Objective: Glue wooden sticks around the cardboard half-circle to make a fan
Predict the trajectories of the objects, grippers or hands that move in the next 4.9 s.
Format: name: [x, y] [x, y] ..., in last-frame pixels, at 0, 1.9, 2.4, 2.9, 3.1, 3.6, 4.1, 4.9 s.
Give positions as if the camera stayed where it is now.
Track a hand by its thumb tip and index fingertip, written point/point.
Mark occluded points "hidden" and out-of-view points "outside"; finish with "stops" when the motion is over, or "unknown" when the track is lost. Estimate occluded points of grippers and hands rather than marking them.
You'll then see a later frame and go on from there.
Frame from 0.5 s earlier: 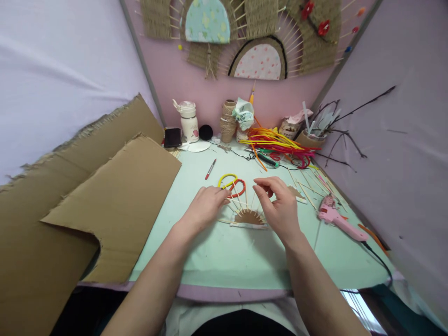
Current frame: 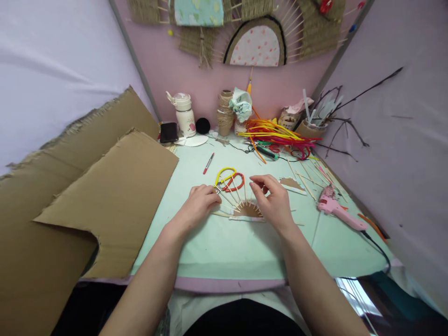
thin wooden stick: hidden [221, 204] [216, 206] [211, 208] [212, 208] [211, 209] [218, 207] [211, 207]
left hand: [217, 201]/[219, 207] [220, 141]/[217, 142] [235, 200]/[231, 204] [231, 209]/[227, 212] [231, 209]/[228, 211] [212, 197]/[215, 202] [215, 200]/[216, 204] [226, 205]/[231, 201]
right hand: [252, 182]/[249, 181] [250, 187]/[246, 189] [255, 194]/[251, 190] [246, 200]/[242, 200] [239, 211]/[239, 214] [239, 210]/[238, 215] [238, 210]/[238, 215] [245, 202]/[245, 207]

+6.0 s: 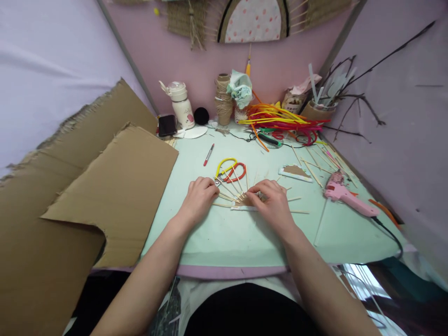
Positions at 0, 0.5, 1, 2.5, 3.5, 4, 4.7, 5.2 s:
left hand: [217, 192]/[219, 196] [213, 195]/[215, 200] [214, 197]/[217, 202] [202, 192]/[204, 193] [213, 193]/[215, 198] [194, 192]/[208, 192] [203, 203]/[216, 203] [201, 199]/[216, 192]
right hand: [248, 191]/[249, 196] [249, 191]/[248, 196] [249, 192]/[249, 196] [247, 193]/[248, 198] [248, 193]/[248, 198] [259, 185]/[256, 188] stops

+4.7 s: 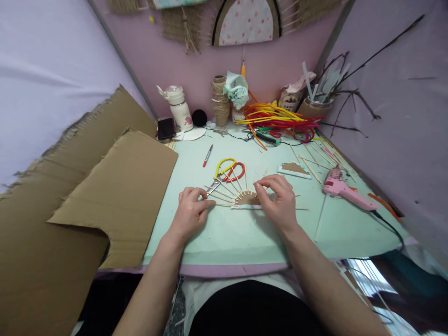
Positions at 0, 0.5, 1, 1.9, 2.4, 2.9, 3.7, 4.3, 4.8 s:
left hand: [203, 203]/[216, 203] [201, 200]/[216, 192] [203, 198]/[219, 191] [216, 185]/[232, 179] [224, 182]/[240, 177] [219, 178]/[233, 170] [214, 175]/[223, 168] [210, 176]/[218, 171] [194, 183]/[203, 181]
right hand: [257, 184]/[256, 189] [256, 184]/[256, 189] [258, 184]/[256, 189] [262, 183]/[260, 188] [267, 180]/[266, 187] [282, 181]/[278, 186] [281, 208]/[274, 201] [266, 202]/[262, 194] [243, 198]/[240, 197]

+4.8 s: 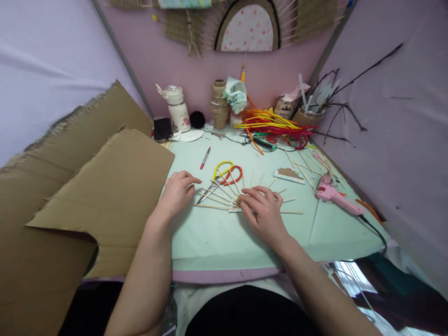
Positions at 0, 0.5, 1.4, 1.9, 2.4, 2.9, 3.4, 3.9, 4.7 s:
left hand: [192, 185]/[201, 184] [206, 186]/[217, 183] [232, 173]/[233, 179] [235, 174]/[234, 179] [222, 169]/[229, 170] [224, 177]/[226, 181] stops
right hand: [242, 202]/[238, 201] [264, 197]/[256, 200] [257, 195]/[253, 200] [258, 195]/[252, 201] [251, 199]/[245, 199] [249, 200]/[245, 200] [249, 200]/[245, 201] [249, 200]/[245, 200] [248, 201]/[242, 200]

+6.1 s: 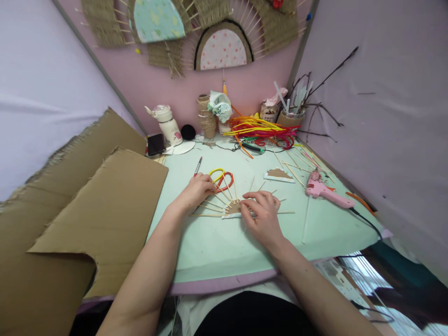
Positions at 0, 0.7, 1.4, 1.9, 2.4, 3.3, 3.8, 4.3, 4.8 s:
left hand: [215, 190]/[218, 194] [215, 190]/[218, 193] [215, 190]/[217, 192] [144, 153]/[161, 155] [210, 202]/[212, 204] [213, 201]/[215, 203] stops
right hand: [244, 203]/[240, 206] [241, 205]/[238, 209] [235, 211]/[230, 210] [240, 206]/[235, 206] stops

